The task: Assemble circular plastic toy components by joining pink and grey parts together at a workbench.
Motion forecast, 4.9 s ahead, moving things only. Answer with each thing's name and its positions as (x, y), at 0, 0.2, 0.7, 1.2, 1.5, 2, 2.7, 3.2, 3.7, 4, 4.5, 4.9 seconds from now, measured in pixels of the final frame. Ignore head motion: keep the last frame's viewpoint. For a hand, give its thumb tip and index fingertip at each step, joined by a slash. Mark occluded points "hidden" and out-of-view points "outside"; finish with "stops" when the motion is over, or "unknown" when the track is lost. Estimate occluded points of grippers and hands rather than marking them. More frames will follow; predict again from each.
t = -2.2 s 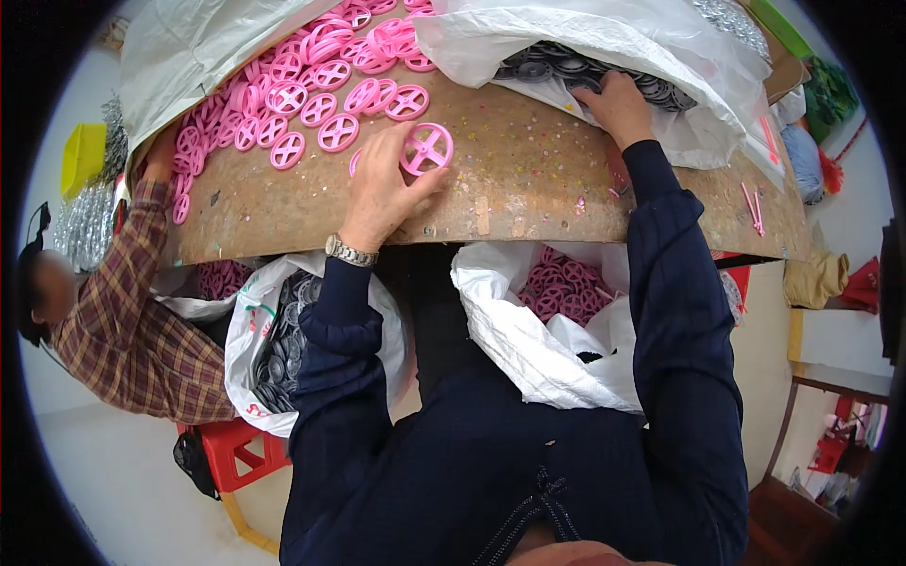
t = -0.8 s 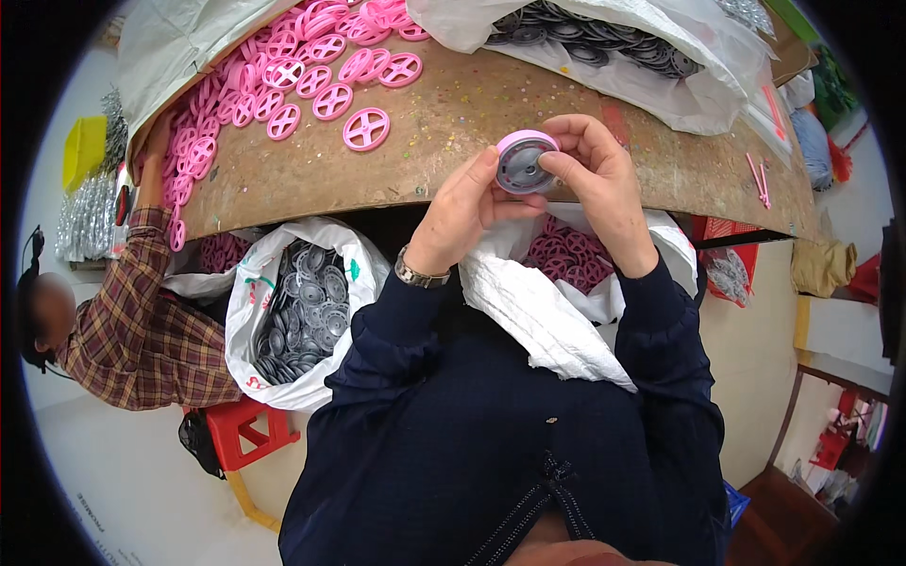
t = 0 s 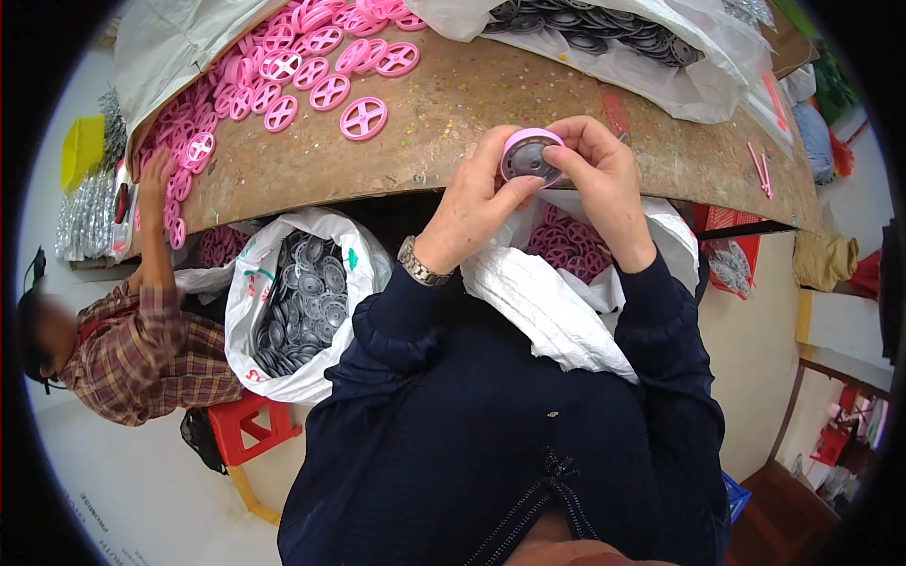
pink spoked plastic wheel: (532, 156) (536, 161) (566, 180) hidden hidden hidden hidden hidden hidden hidden hidden hidden
grey plastic disc: (532, 163) (536, 168) (566, 187) hidden hidden hidden hidden hidden hidden hidden hidden hidden
pink spoked plastic wheel: (362, 117) (362, 117) (362, 117) (366, 117) (387, 109) (464, 122) (488, 130) (480, 130) (510, 142) (516, 152) (526, 158) (524, 147)
grey plastic disc: hidden hidden hidden hidden hidden hidden (578, 68) (562, 75) (513, 144) (517, 159) (526, 169) (524, 153)
left hand: (528, 168)/(525, 143) (533, 180)/(528, 137) (542, 195)/(542, 134) (394, 122)/(354, 89) (406, 113)/(364, 82) (443, 111)/(458, 100) (446, 110)/(498, 117) (441, 110)/(492, 115) (471, 117)/(521, 126) (505, 150)/(513, 142) (509, 165)/(519, 153) (517, 158)/(515, 134)
right hand: (547, 153)/(543, 137) (537, 163)/(533, 148) (568, 186)/(564, 178) (607, 215)/(609, 207) (612, 83)/(612, 76) (592, 45)/(587, 43) (595, 71)/(606, 66) (572, 66)/(579, 69) (522, 126)/(526, 114) (526, 144)/(520, 122) (533, 158)/(531, 146) (537, 152)/(532, 140)

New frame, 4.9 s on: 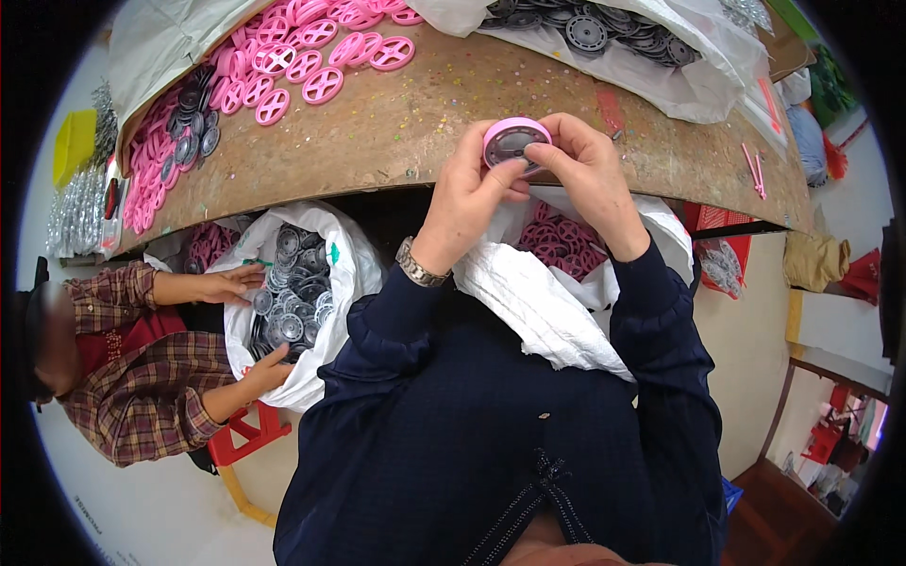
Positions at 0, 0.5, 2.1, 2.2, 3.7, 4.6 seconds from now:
pink spoked plastic wheel: (517, 144) (536, 162) hidden hidden hidden hidden
grey plastic disc: (517, 150) (535, 167) hidden hidden hidden hidden
pink spoked plastic wheel: (392, 52) (392, 52) (488, 121) (486, 120) (509, 134) (527, 142)
grey plastic disc: (586, 34) (586, 34) (586, 34) (586, 34) (525, 130) (528, 152)
left hand: (509, 155)/(508, 132) (524, 182)/(519, 136) (491, 127)/(491, 111) (488, 125)/(488, 110) (487, 142)/(492, 101) (514, 146)/(521, 133)
right hand: (530, 150)/(525, 138) (551, 171)/(546, 160) (525, 97)/(522, 90) (535, 85)/(534, 78) (546, 115)/(541, 125) (540, 148)/(534, 131)

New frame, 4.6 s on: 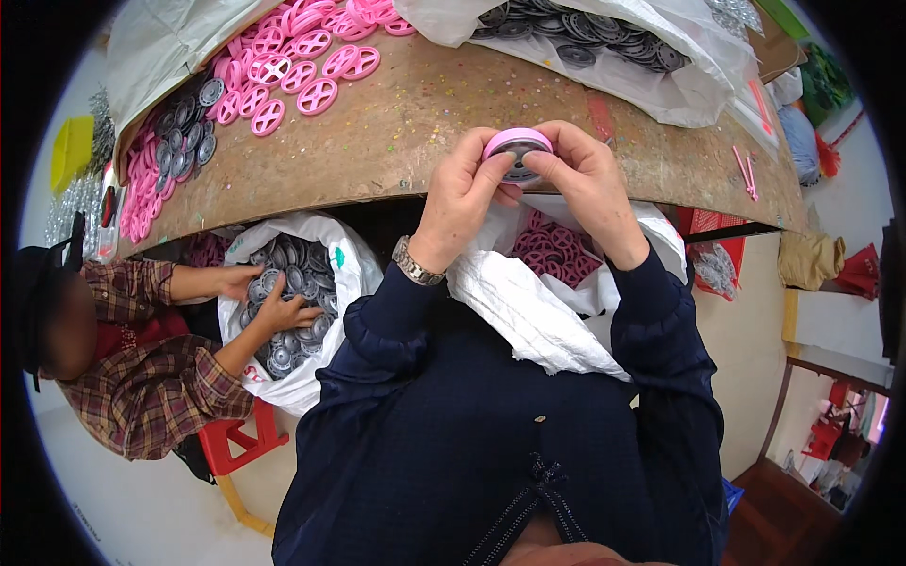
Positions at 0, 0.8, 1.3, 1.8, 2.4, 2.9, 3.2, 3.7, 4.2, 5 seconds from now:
pink spoked plastic wheel: (517, 151) (536, 167) (552, 265) hidden hidden hidden hidden hidden hidden hidden
grey plastic disc: (517, 161) (533, 176) hidden hidden hidden hidden hidden hidden hidden hidden
pink spoked plastic wheel: hidden hidden hidden (374, 74) (407, 101) (423, 97) (492, 150) (479, 136) (475, 134) (506, 137)
left hand: (504, 155)/(511, 142) (527, 195)/(527, 151) (379, 64)/(344, 37) (379, 76)/(357, 60) (417, 102)/(407, 84) (390, 78)/(422, 79) (459, 121)/(495, 135) (468, 135)/(475, 125) (463, 134)/(469, 125) (498, 146)/(502, 130)
right hand: (530, 157)/(524, 139) (538, 184)/(534, 162) (578, 262)/(577, 240) (555, 262)/(549, 241) (546, 266)/(541, 246) (544, 201)/(532, 177) (520, 146)/(514, 133) (572, 81)/(572, 69) (584, 57)/(585, 49) (530, 137)/(539, 135)

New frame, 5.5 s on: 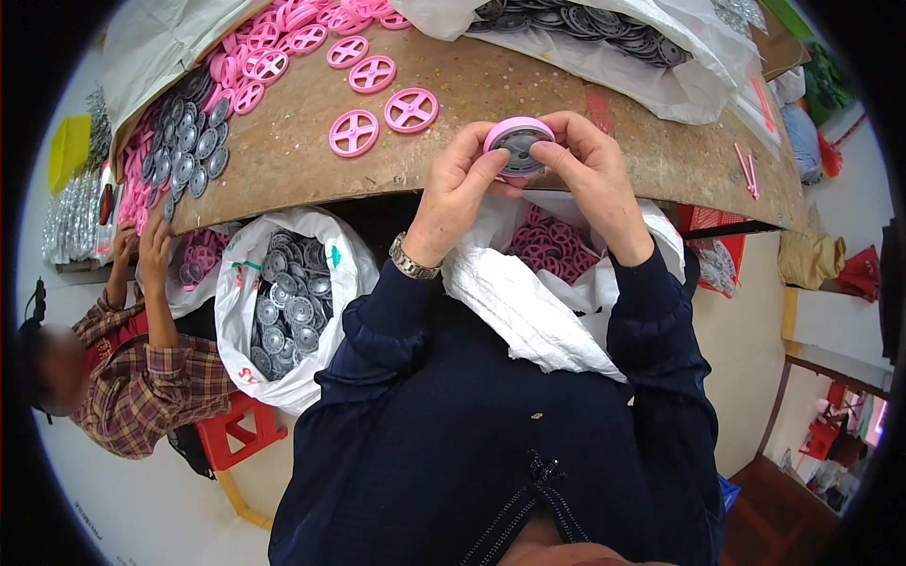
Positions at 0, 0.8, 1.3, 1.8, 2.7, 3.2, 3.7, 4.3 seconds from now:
pink spoked plastic wheel: (520, 144) (518, 156) (521, 178) (562, 239) hidden hidden hidden hidden
grey plastic disc: (520, 151) (518, 164) (521, 183) (563, 242) hidden hidden hidden hidden
pink spoked plastic wheel: (411, 109) (411, 109) (411, 109) (411, 109) (413, 108) (447, 99) (498, 128) (523, 145)
grey plastic disc: hidden hidden hidden hidden hidden hidden (524, 126) (527, 151)
left hand: (503, 153)/(510, 134) (520, 178)/(512, 137) (517, 204)/(513, 149) (476, 170)/(459, 122) (429, 120)/(410, 94) (470, 112)/(422, 73) (458, 102)/(505, 105) (515, 149)/(522, 134)
right hand: (537, 147)/(531, 133) (529, 153)/(523, 147) (522, 191)/(517, 168) (572, 245)/(562, 217) (607, 32)/(615, 20) (617, 21)/(628, 14) (547, 117)/(548, 119) (547, 134)/(544, 113)

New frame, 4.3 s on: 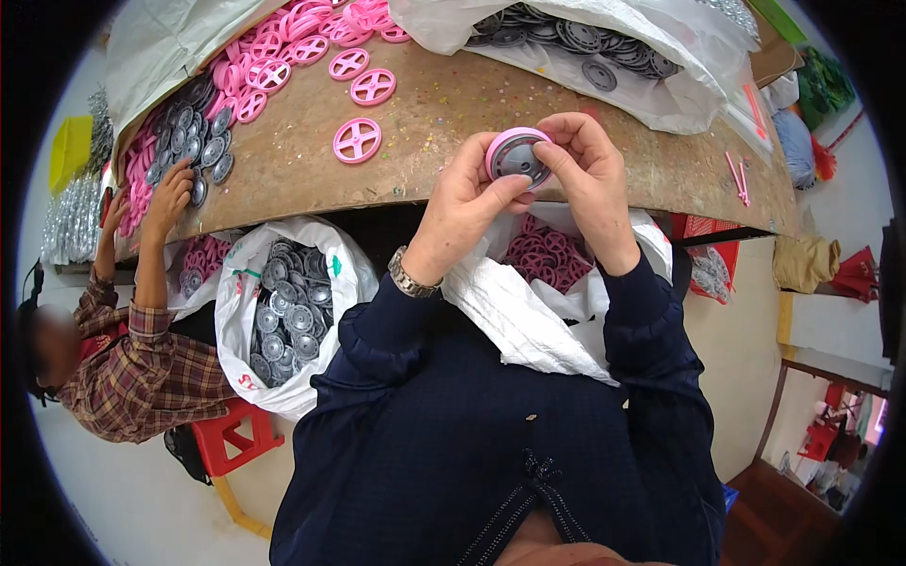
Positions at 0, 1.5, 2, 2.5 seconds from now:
pink spoked plastic wheel: (518, 157) (567, 263) hidden hidden
grey plastic disc: (522, 163) (567, 265) hidden hidden
pink spoked plastic wheel: (357, 140) (357, 140) (375, 141) (426, 140)
left hand: (510, 161)/(517, 147) (399, 135)/(362, 100) (396, 148)/(356, 114) (453, 163)/(403, 92)
right hand: (541, 146)/(539, 126) (588, 244)/(573, 217) (608, 71)/(622, 68) (608, 73)/(620, 71)

